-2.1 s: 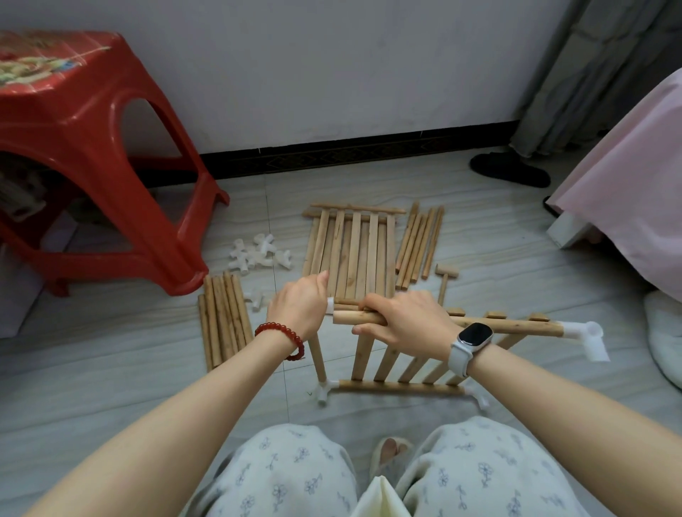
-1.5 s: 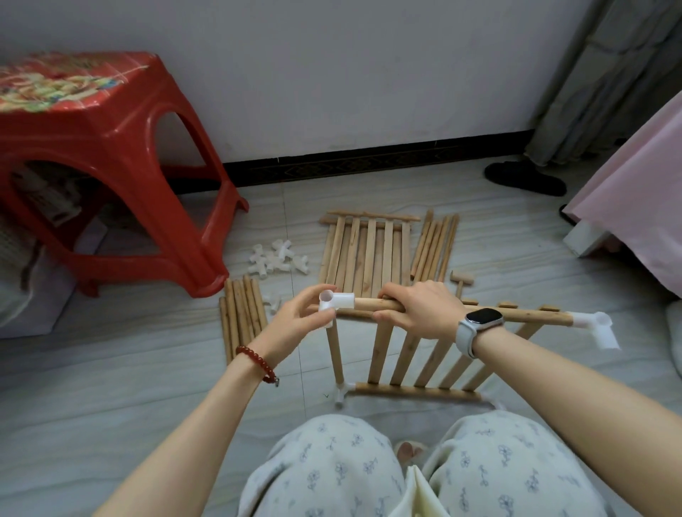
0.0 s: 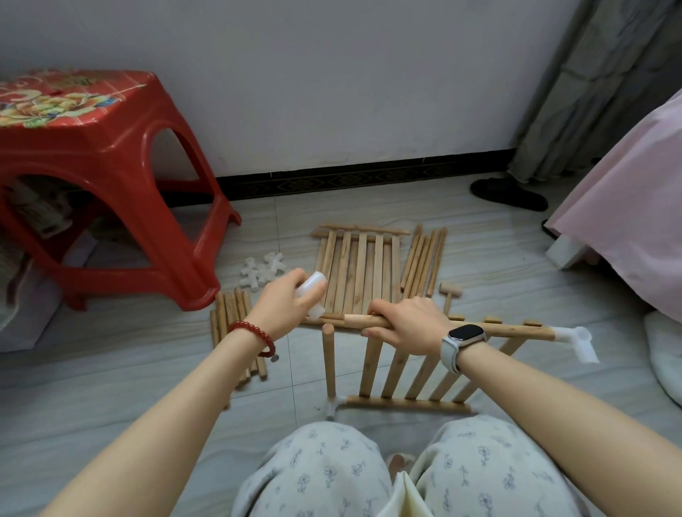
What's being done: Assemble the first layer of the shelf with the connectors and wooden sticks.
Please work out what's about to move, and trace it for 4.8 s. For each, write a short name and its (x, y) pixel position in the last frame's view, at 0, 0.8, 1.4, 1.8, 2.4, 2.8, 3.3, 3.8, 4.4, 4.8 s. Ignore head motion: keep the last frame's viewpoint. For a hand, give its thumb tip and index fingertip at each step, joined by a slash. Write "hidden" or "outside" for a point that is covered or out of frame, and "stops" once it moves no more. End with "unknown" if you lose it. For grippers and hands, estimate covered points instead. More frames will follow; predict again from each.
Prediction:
slatted wooden shelf panel: (421, 365) (422, 362) (424, 364) (427, 364) (428, 365) (430, 368) (437, 367) (449, 368) (439, 375) (427, 372)
round wooden stick: (329, 362) (335, 367) (330, 368) (331, 363) (333, 366) (335, 362) (332, 363) (349, 366) (329, 371) (326, 364)
white plastic corner connector: (311, 286) (335, 317) (338, 317) (339, 318) (338, 320) (340, 318) (333, 318) (333, 322) (333, 327) (336, 320)
white plastic corner connector: (334, 406) (336, 407) (337, 406) (342, 404) (343, 403) (345, 402) (348, 398) (353, 399) (341, 408) (329, 406)
white plastic corner connector: (579, 341) (577, 340) (577, 340) (579, 339) (580, 341) (582, 342) (595, 349) (612, 351) (599, 353) (579, 350)
white plastic corner connector: hidden hidden hidden hidden hidden (490, 411) (496, 408) (507, 413) hidden hidden
left hand: (324, 278)/(316, 292) (329, 279)/(336, 306) (336, 280)/(329, 303) (349, 276)/(332, 314) (351, 282)/(331, 323) (335, 277)/(336, 306) (323, 290)/(327, 303) (370, 277)/(364, 319) (332, 282)/(333, 322) (332, 270)/(336, 308)
right hand: (360, 327)/(372, 316) (359, 324)/(371, 312) (360, 325)/(372, 314) (361, 323)/(372, 312) (362, 324)/(372, 314) (372, 326)/(374, 318) (381, 326)/(379, 320) (394, 322)/(391, 315) (384, 328)/(378, 321) (372, 320)/(368, 314)

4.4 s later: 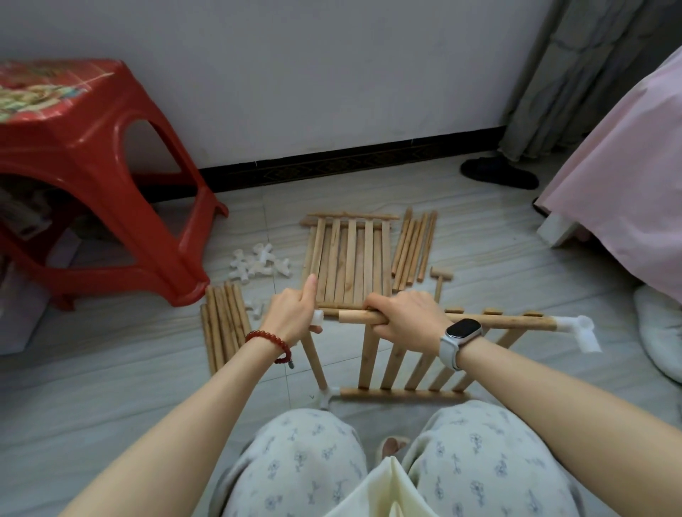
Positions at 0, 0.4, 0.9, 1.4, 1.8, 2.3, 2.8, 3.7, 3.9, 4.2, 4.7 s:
slatted wooden shelf panel: (424, 359) (412, 356) (412, 355) (407, 347) (432, 336) (426, 338) (365, 320) (353, 345) (361, 346) (368, 349) (367, 344)
round wooden stick: (314, 360) (311, 354) (289, 361) (332, 358) (325, 360) (319, 345) (312, 259) (320, 306) (331, 309) (337, 316) (344, 309)
white plastic corner connector: (317, 317) (319, 309) (293, 317) (319, 302) (315, 290) (341, 254) (374, 201) (450, 278) (460, 301) (459, 305) (465, 311)
white plastic corner connector: (327, 397) (316, 395) (300, 395) (350, 410) hidden hidden hidden (209, 331) (211, 324) (221, 333) (233, 309)
white plastic corner connector: (580, 330) (561, 328) (560, 327) (562, 319) (627, 277) (620, 313) (528, 345) (425, 381) (429, 387) (432, 394) (433, 387)
white plastic corner connector: hidden hidden hidden hidden (492, 387) (422, 394) (360, 401) hidden hidden hidden hidden
left hand: (314, 271)/(316, 312) (313, 260)/(319, 297) (289, 272)/(301, 306) (328, 259)/(324, 293) (332, 246)/(321, 275) (350, 191)/(355, 245) (344, 183)/(362, 211) (400, 288)/(395, 278) (410, 299)/(406, 285) (420, 305)/(412, 295) (436, 306)/(431, 298)
right hand: (368, 315)/(363, 308) (357, 308)/(352, 302) (347, 312)/(352, 299) (357, 302)/(356, 290) (357, 285)/(359, 275) (376, 261)/(371, 245) (397, 236)/(392, 228) (463, 286)/(442, 281) (462, 265)/(432, 296) (468, 269)/(443, 299) (472, 277)/(454, 303)

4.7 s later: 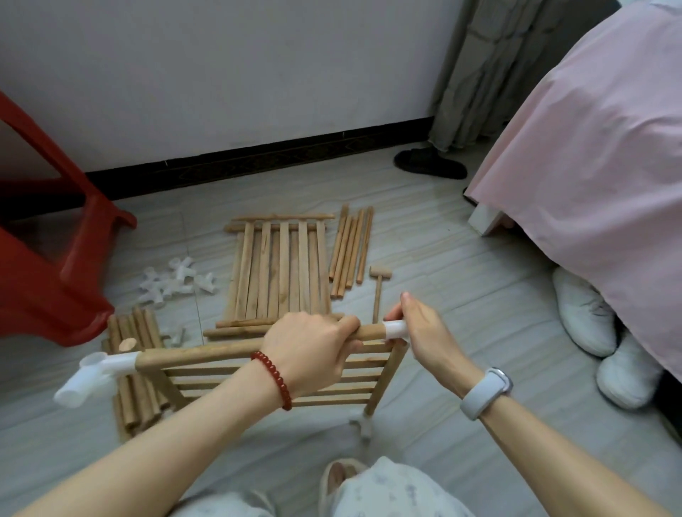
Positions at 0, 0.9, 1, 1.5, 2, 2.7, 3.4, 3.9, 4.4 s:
slatted wooden shelf panel: (288, 384) (278, 377) (271, 379) (242, 406) (253, 413) (253, 413) (218, 383) (242, 358) (237, 357)
round wooden stick: (256, 346) (274, 323) (260, 327) (256, 324) (269, 325) (253, 306) (345, 355) (352, 345) (347, 346)
white plastic corner connector: (396, 329) (385, 323) (383, 323) (375, 319) (393, 321) (360, 363) (330, 401) (342, 385) (335, 385)
white plastic corner connector: (91, 376) (133, 343) (137, 340) (92, 350) (128, 344) (174, 308) (346, 303) (359, 301) (352, 306)
white plastic corner connector: (364, 425) (356, 442) (347, 447) (315, 466) (323, 473) hidden hidden hidden hidden
white plastic corner connector: hidden (183, 449) (171, 458) (127, 501) outside (69, 472) outside (54, 361) (45, 359)
left hand: (363, 332)/(358, 318) (169, 348)/(176, 313) (142, 341)/(154, 322) (105, 357)/(115, 332) (139, 366)/(147, 353) (181, 340)/(190, 343) (327, 315)/(320, 303) (338, 301)/(324, 296) (338, 304)/(326, 302)
right hand: (401, 290)/(385, 321) (363, 288)/(364, 301) (345, 294)/(354, 307) (264, 325)/(278, 326) (223, 335)/(234, 327) (149, 281)/(181, 312) (332, 306)/(337, 303) (347, 296)/(351, 295) (344, 295)/(347, 302)

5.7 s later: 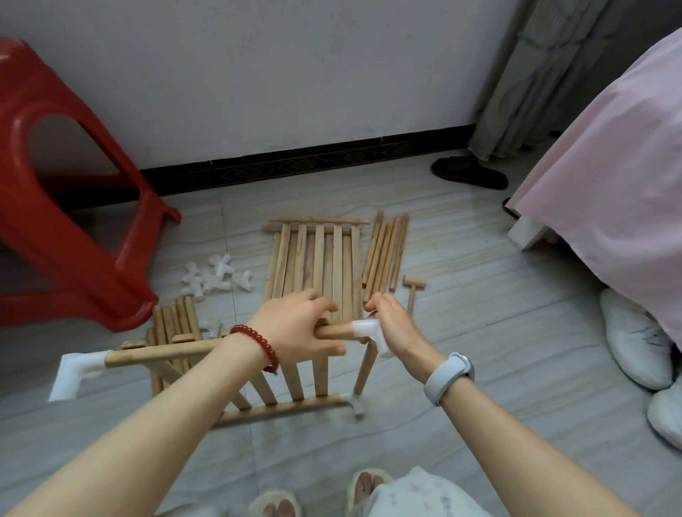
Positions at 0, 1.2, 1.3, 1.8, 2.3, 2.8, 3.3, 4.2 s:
slatted wooden shelf panel: (256, 378) (275, 337) (291, 319) (327, 350) (327, 390) (331, 391) (329, 389) (321, 363)
round wooden stick: (365, 368) (368, 279) (362, 233) (309, 262) (319, 312) (319, 313) (320, 313) (343, 287)
round wooden stick: (399, 253) (399, 253) (399, 253) (399, 253) (399, 253) (390, 252) (392, 255) (345, 305)
white plastic corner connector: (355, 404) (394, 330) (391, 311) (381, 253) (379, 307) (379, 305) (379, 308) (391, 313)
white plastic corner connector: (371, 332) (335, 223) (304, 186) (233, 270) (257, 319) (256, 318) (257, 319) (292, 259)
white plastic corner connector: hidden hidden hidden (434, 422) (418, 465) (412, 452) (409, 447) (389, 463)
white plastic corner connector: (75, 373) (92, 374) (128, 398) (242, 475) (246, 503) hidden hidden (242, 434)
left hand: (348, 339)/(337, 309) (288, 249)/(280, 264) (267, 225)/(269, 246) (238, 304)/(252, 317) (257, 359)/(246, 355) (322, 338)/(320, 315) (317, 340)/(317, 317) (274, 354)/(263, 334)
right hand: (375, 293)/(364, 305) (390, 255)/(386, 241) (394, 267)/(400, 245) (410, 337)/(410, 337) (402, 375)/(406, 379) (392, 282)/(403, 279) (396, 278)/(395, 286) (360, 379)/(360, 364)

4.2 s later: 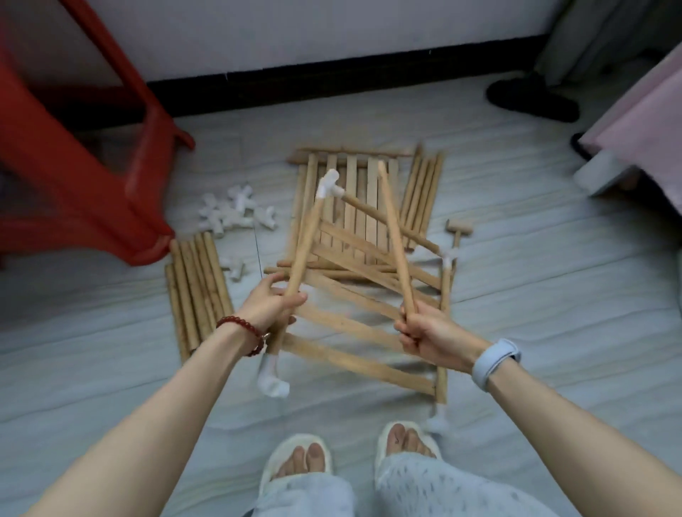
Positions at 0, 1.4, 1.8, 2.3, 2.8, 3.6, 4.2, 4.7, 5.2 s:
slatted wooden shelf panel: (360, 309) (426, 332) (415, 329) (389, 302) (397, 330) (393, 320) (434, 328) (436, 327) (441, 334)
round wooden stick: (390, 222) (398, 373) (399, 363) (380, 335) (388, 361) (384, 355) (415, 354) (421, 366) (443, 373)
round wooden stick: (396, 243) (358, 171) (478, 101) (523, 279) (491, 285) (472, 284) (457, 296) (460, 267) (453, 286)
white plastic corner connector: (449, 256) (320, 365) hidden hidden hidden hidden hidden (513, 400) (522, 406)
white plastic corner connector: (437, 422) outside (653, 282) (611, 182) (655, 269) (637, 268) (595, 294) (593, 297) (604, 317)
white plastic corner connector: (272, 378) (321, 229) (298, 246) (306, 252) (290, 264) (278, 262) (268, 260) (284, 201) (286, 207)
left hand: (306, 296)/(293, 273) (325, 203)/(321, 237) (305, 230)/(312, 250) (294, 210)/(308, 245) (293, 222)/(294, 255) (319, 218)/(318, 227) (459, 302)/(435, 276) (463, 277)/(435, 254) (514, 309)/(496, 287)
right hand: (405, 329)/(407, 312) (389, 256)/(399, 267) (448, 209)/(457, 189) (451, 272)/(443, 247) (407, 289)/(415, 270) (378, 271)/(379, 264) (600, 245)/(579, 283) (591, 242)/(572, 277) (597, 332)/(580, 300)

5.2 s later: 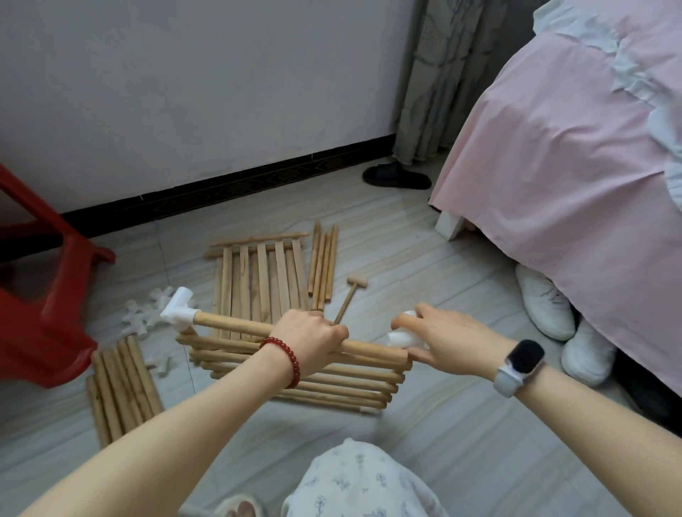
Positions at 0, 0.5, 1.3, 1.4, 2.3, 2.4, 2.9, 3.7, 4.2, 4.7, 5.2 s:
slatted wooden shelf panel: (309, 373) (306, 376) (298, 369) (296, 366) (292, 366) (287, 364) (283, 362) (304, 361) (302, 373) (311, 366) (309, 360)
round wooden stick: (314, 402) (315, 401) (307, 413) (307, 413) (306, 403) (304, 400) (298, 396) hidden hidden hidden hidden
round wooden stick: (300, 337) (300, 340) (297, 316) (296, 316) (292, 319) (288, 319) (269, 303) (215, 351) (188, 405) (203, 395) (212, 389)
white plastic corner connector: (370, 410) (374, 412) (364, 431) (363, 429) (366, 411) (365, 406) (365, 400) hidden hidden hidden hidden
white plastic corner connector: hidden hidden hidden hidden hidden hidden hidden (430, 333) (406, 316) (418, 316) (419, 311)
white plastic corner connector: (405, 334) (405, 341) (404, 330) (414, 291) (415, 323) (412, 320) (387, 301) (275, 375) (205, 421) (218, 410) (227, 401)
white plastic corner connector: (178, 309) (182, 307) (192, 279) (190, 279) (171, 301) (166, 303) (152, 298) (177, 296) (178, 365) (206, 363) (212, 355)
left hand: (352, 343)/(344, 330) (348, 344)/(340, 337) (348, 331)/(337, 327) (346, 333)/(335, 325) (343, 341)/(335, 328) (342, 339)/(334, 326) (330, 306)/(322, 295) (166, 276)/(187, 290) (176, 345)/(183, 338) (194, 316)/(195, 334) (191, 311)/(195, 323)
right hand: (401, 345)/(393, 326) (423, 342)/(397, 350) (401, 328)/(386, 320) (408, 296)/(401, 288) (415, 303)/(421, 322) (413, 298)/(418, 315) (418, 276)/(391, 272) (224, 303)/(229, 309) (207, 360)/(217, 358) (221, 355)/(237, 356) (227, 350)/(243, 353)

